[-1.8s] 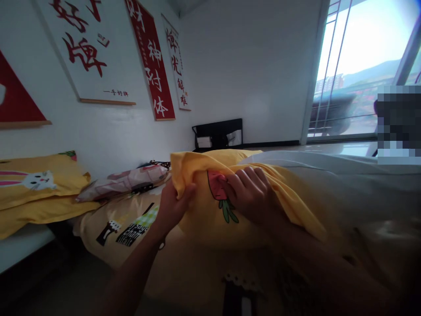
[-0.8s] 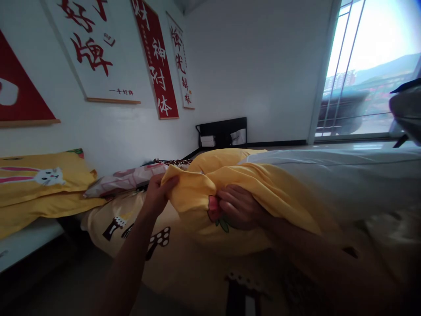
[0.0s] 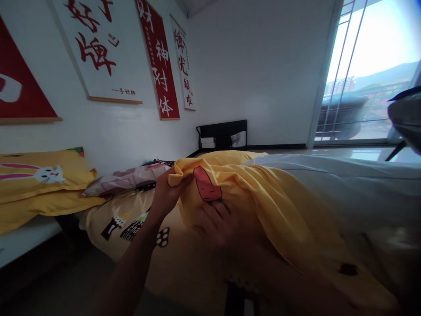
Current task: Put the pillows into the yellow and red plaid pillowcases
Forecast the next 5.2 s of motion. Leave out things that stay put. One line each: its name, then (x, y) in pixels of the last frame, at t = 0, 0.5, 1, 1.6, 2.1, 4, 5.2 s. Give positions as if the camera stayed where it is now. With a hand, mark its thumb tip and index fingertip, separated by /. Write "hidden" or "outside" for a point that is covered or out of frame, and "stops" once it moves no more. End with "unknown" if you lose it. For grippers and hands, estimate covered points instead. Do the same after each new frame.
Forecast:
yellow pillowcase with carrot print: (253, 202) (252, 200) (254, 201) (256, 198) (255, 201) (260, 201) (243, 187)
white pillow with dark stripe: (352, 189) (338, 188) (338, 181) (338, 179) (332, 178) (346, 180) (401, 178)
left hand: (192, 176)/(187, 177) (187, 174)/(176, 164) (192, 212)/(193, 213) (186, 196)/(188, 196) (182, 200)/(184, 201) (195, 203)/(192, 205) (181, 97)/(175, 106)
right hand: (201, 218)/(200, 211) (199, 200)/(202, 190) (202, 193)/(199, 195) (197, 195)/(200, 199) (200, 199)/(184, 185) (209, 194)/(210, 202) unknown

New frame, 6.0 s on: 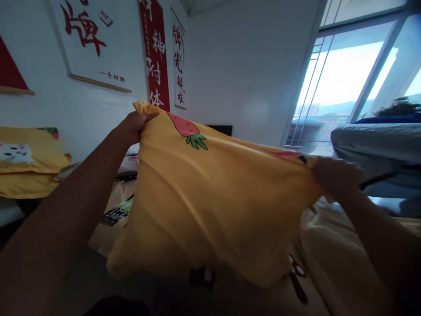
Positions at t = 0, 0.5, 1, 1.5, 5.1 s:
yellow pillowcase with carrot print: (210, 202) (191, 203) (191, 206) (204, 205) hidden
white pillow with dark stripe: (280, 163) (243, 161) (236, 164) hidden hidden
left hand: (156, 112)/(157, 118) (162, 111)/(157, 114) (157, 115)/(149, 121) (157, 132)/(147, 136) unknown
right hand: (320, 163)/(321, 171) (226, 196)/(234, 193) (244, 195)/(252, 204) unknown

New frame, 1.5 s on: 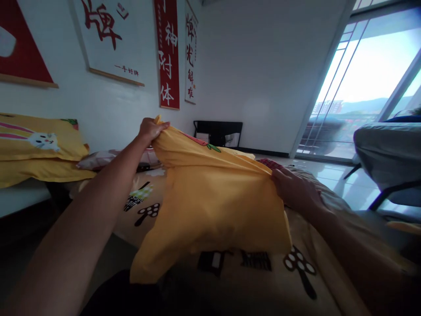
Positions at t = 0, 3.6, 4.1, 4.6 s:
yellow pillowcase with carrot print: (214, 197) hidden (216, 127) (175, 188)

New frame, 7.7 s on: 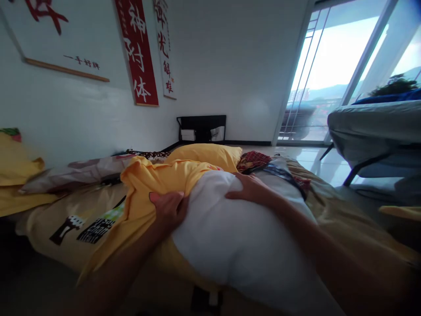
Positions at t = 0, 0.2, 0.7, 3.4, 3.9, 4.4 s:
yellow pillowcase with carrot print: (148, 197) (150, 197) (157, 195) (214, 191) (228, 203) (216, 221)
white pillow with dark stripe: (247, 237) (251, 234) (268, 250) (223, 257) stops
left hand: (186, 196)/(184, 200) (189, 178)/(188, 175) (234, 174)/(235, 171) (163, 179)/(160, 192) (154, 217)/(165, 199) (163, 248)/(167, 251)
right hand: (225, 194)/(227, 176) (223, 206)/(221, 191) (221, 214)/(212, 203) (336, 186)/(324, 188) outside/(402, 197) (285, 250)/(288, 263)

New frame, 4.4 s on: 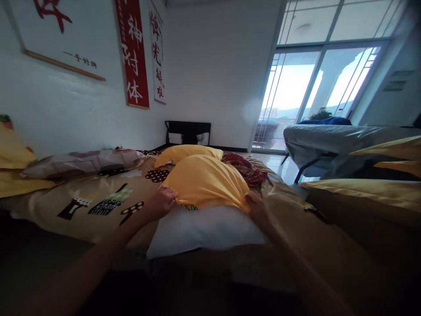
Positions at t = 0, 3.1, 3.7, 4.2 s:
yellow pillowcase with carrot print: (207, 182) (199, 186) stops
white pillow with dark stripe: (207, 228) (210, 252) (210, 255) (211, 247)
right hand: (243, 195)/(245, 203) (217, 222)/(220, 223) (214, 227)/(216, 231) (184, 275)/(198, 234)

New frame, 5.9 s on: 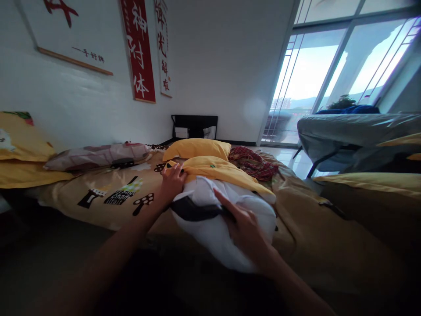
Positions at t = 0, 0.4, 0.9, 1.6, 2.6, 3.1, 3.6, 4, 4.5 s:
yellow pillowcase with carrot print: (214, 170) (195, 164) (195, 161) hidden (206, 161) (208, 161) (201, 157) (202, 164) (205, 165)
white pillow with dark stripe: (224, 218) (231, 198) (241, 188) (212, 199) (223, 198) (230, 198) (228, 183) (227, 194) hidden
left hand: (183, 177)/(186, 175) (183, 175)/(180, 175) (195, 185)/(193, 170) unknown
right hand: (224, 214)/(213, 190) (244, 180)/(241, 166) (269, 168)/(268, 162) (202, 189)/(192, 177) (211, 182)/(213, 175) (210, 209)/(216, 185) (198, 183)/(194, 178) (218, 219)/(209, 208) unknown

